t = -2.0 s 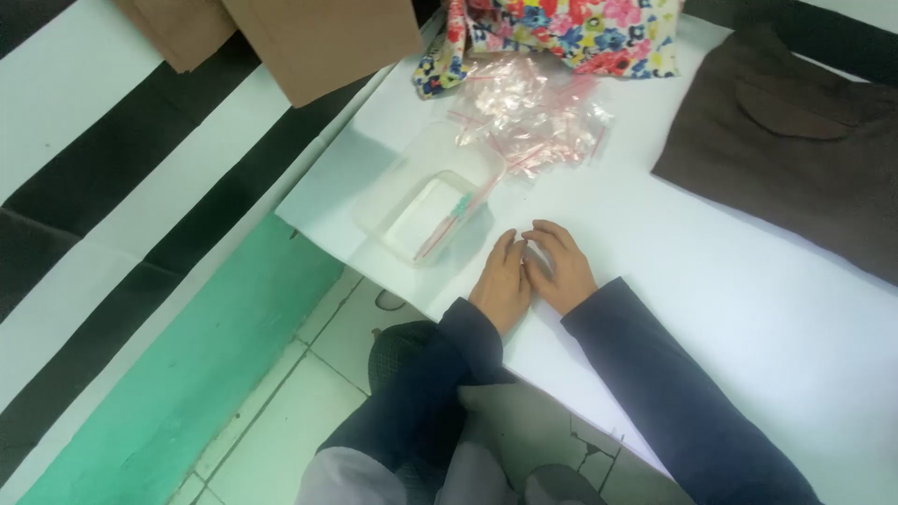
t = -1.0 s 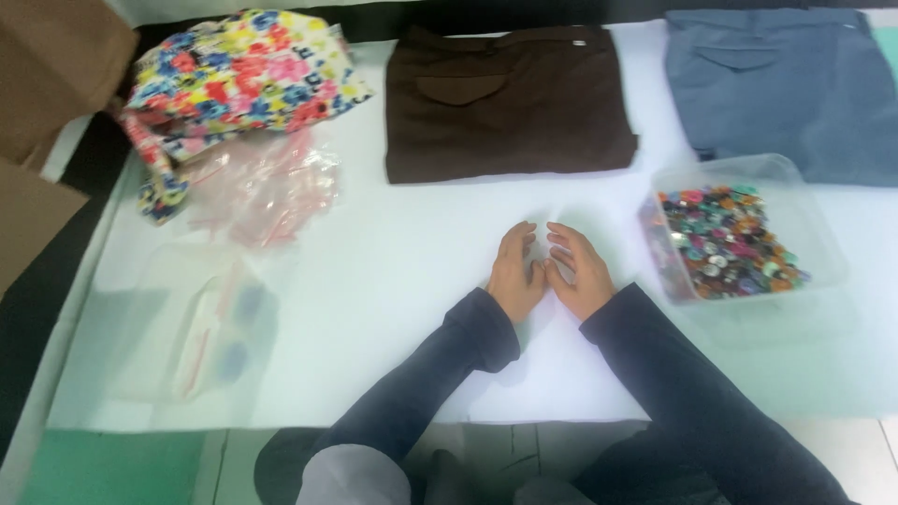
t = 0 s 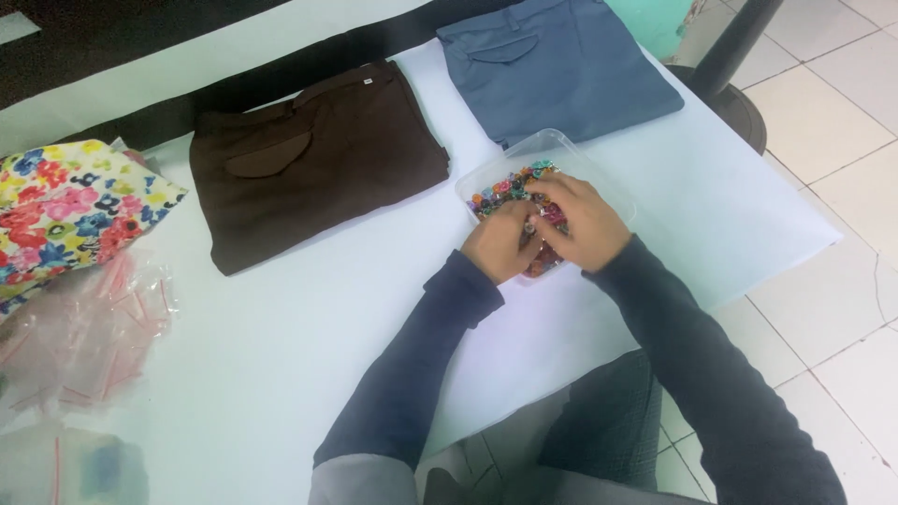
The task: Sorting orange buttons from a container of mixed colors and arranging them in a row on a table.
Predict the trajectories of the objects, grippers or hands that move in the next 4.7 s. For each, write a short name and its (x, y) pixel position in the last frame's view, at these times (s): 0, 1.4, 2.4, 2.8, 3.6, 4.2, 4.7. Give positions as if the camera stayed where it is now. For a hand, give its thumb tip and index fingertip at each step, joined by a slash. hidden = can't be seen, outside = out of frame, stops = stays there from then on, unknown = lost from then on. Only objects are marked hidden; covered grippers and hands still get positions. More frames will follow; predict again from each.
left hand: (539, 236)/(537, 214) (510, 212)/(508, 197) (543, 215)/(515, 177) (550, 221)/(521, 191) (532, 216)/(524, 197) (520, 212)/(513, 199) (532, 205)/(524, 191)
right hand: (533, 221)/(527, 188) (533, 204)/(533, 184) (553, 186)/(531, 156) (563, 179)/(540, 165) (545, 212)/(536, 182) (537, 191)/(531, 182) (542, 185)/(535, 174)

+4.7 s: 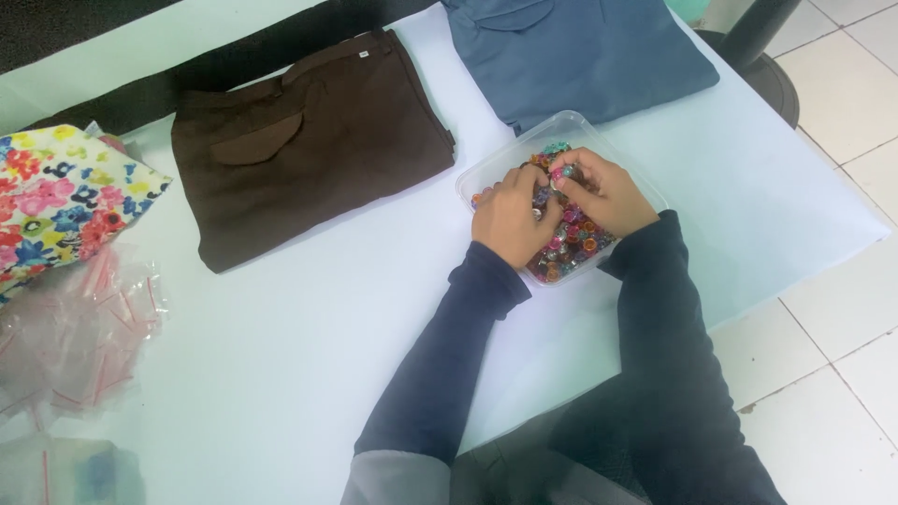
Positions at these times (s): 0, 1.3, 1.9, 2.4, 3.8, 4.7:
orange button: hidden hidden hidden (546, 169) (555, 175) (458, 209)
left hand: (551, 204)/(543, 188) (542, 217)/(528, 207) (529, 205)/(529, 170) (527, 195)/(533, 168) (545, 190)/(543, 166) (456, 214)/(454, 204)
right hand: (563, 182)/(554, 169) (559, 202)/(555, 183) (560, 195)/(549, 183) (567, 175)/(556, 164) (551, 189)/(552, 165) (466, 215)/(463, 211)

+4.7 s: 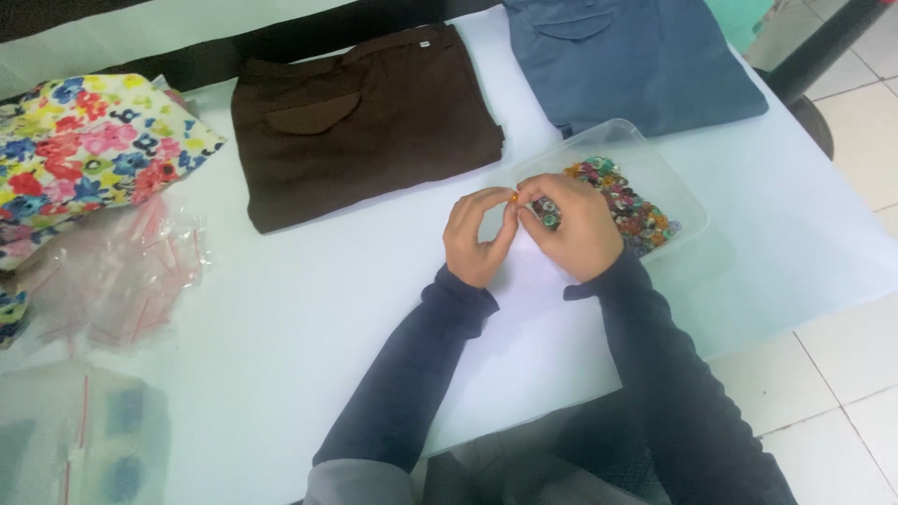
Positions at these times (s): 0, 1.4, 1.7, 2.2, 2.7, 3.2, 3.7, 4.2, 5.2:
orange button: (514, 199) (401, 239) stops
left hand: (512, 204)/(513, 194) (398, 245)/(399, 240) (398, 250)/(396, 237) (397, 253)/(387, 231) (503, 254)/(489, 222) (563, 224)/(561, 222) (547, 201)/(550, 208) (558, 186)/(562, 174) (562, 203)/(559, 208)
right hand: (520, 206)/(519, 202) (404, 243)/(407, 238) (406, 243)/(408, 236) (419, 246)/(415, 233) (517, 245)/(510, 225) (584, 245)/(574, 198) (582, 209)/(575, 194) (601, 181)/(588, 171) (586, 210)/(582, 202)

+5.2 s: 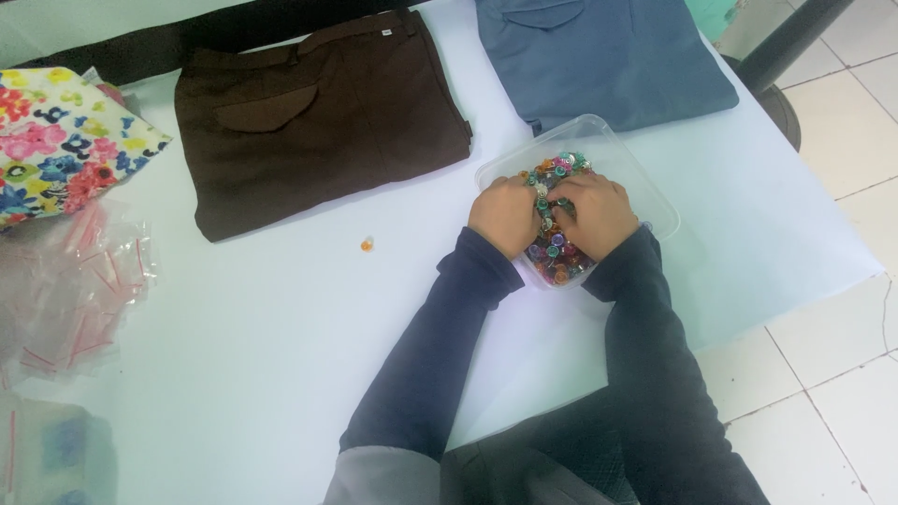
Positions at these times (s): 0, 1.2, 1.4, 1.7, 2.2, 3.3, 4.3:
orange button: (366, 245) (366, 245) (366, 245) (366, 245) (366, 245) (336, 256) (356, 252)
left hand: (530, 202)/(527, 207) (527, 222)/(533, 219) (523, 222)/(527, 219) (526, 218)/(527, 219) (549, 212)/(550, 187) (336, 266)/(331, 259) (352, 261)/(354, 250)
right hand: (555, 208)/(551, 201) (551, 230)/(548, 211) (557, 205)/(560, 196) (554, 241)/(549, 216) (549, 204)/(554, 184) (376, 253)/(373, 240) (390, 249)/(382, 241)

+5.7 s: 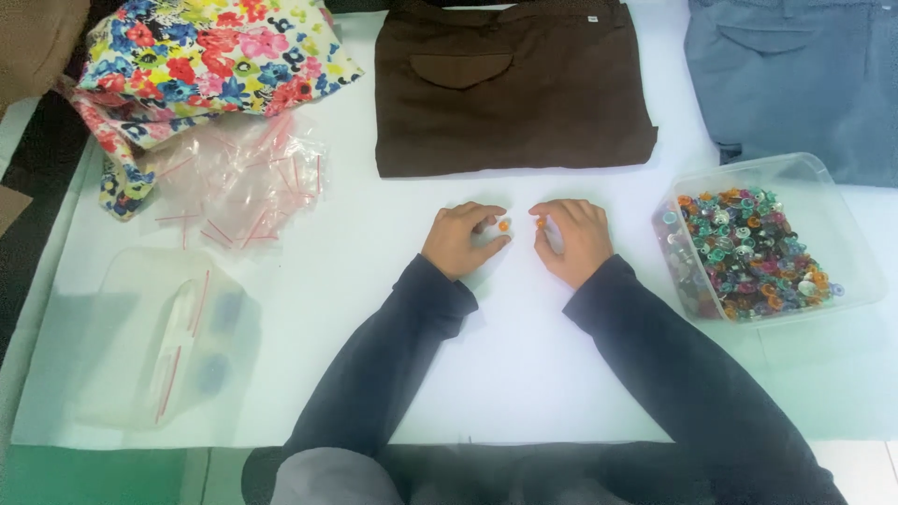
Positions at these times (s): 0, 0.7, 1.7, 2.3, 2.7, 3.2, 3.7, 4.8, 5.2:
orange button: hidden hidden hidden (803, 217) (781, 220) (756, 207) (552, 224) (475, 225) (477, 225)
left hand: (506, 240)/(503, 215) (594, 288)/(594, 265) (675, 227)/(682, 225) (725, 223)/(745, 187) (733, 244)/(739, 223) (753, 211)/(774, 195) (550, 231)/(557, 220) (476, 236)/(482, 226) (477, 235)/(480, 227)
right hand: (541, 233)/(534, 216) (609, 284)/(611, 259) (749, 227)/(738, 207) (811, 221)/(797, 192) (794, 221)/(783, 211) (755, 209)/(770, 184) (557, 230)/(558, 198) (511, 229)/(513, 222) (514, 230)/(514, 220)

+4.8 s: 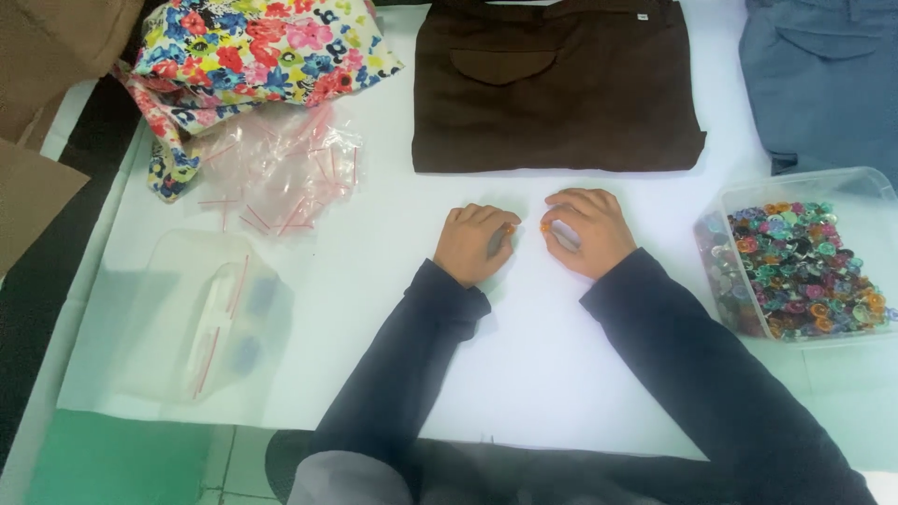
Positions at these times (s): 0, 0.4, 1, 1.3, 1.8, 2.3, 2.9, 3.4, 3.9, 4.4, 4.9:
left hand: (508, 239)/(515, 229) (509, 238)/(513, 229) (511, 242)/(517, 221) (510, 239)/(518, 221) (513, 239)/(516, 225) (525, 249)/(515, 206) (619, 316)/(625, 297) (789, 285)/(804, 226) (739, 270)/(741, 221) (771, 243)/(781, 212) (775, 243)/(808, 193)
right hand: (545, 234)/(548, 227) (548, 235)/(548, 224) (563, 237)/(561, 212) (576, 235)/(578, 221) (579, 237)/(584, 227) (580, 244)/(590, 214) (655, 316)/(651, 294) (817, 271)/(810, 239) (768, 265)/(765, 218) (814, 238)/(801, 220) (841, 241)/(844, 218)

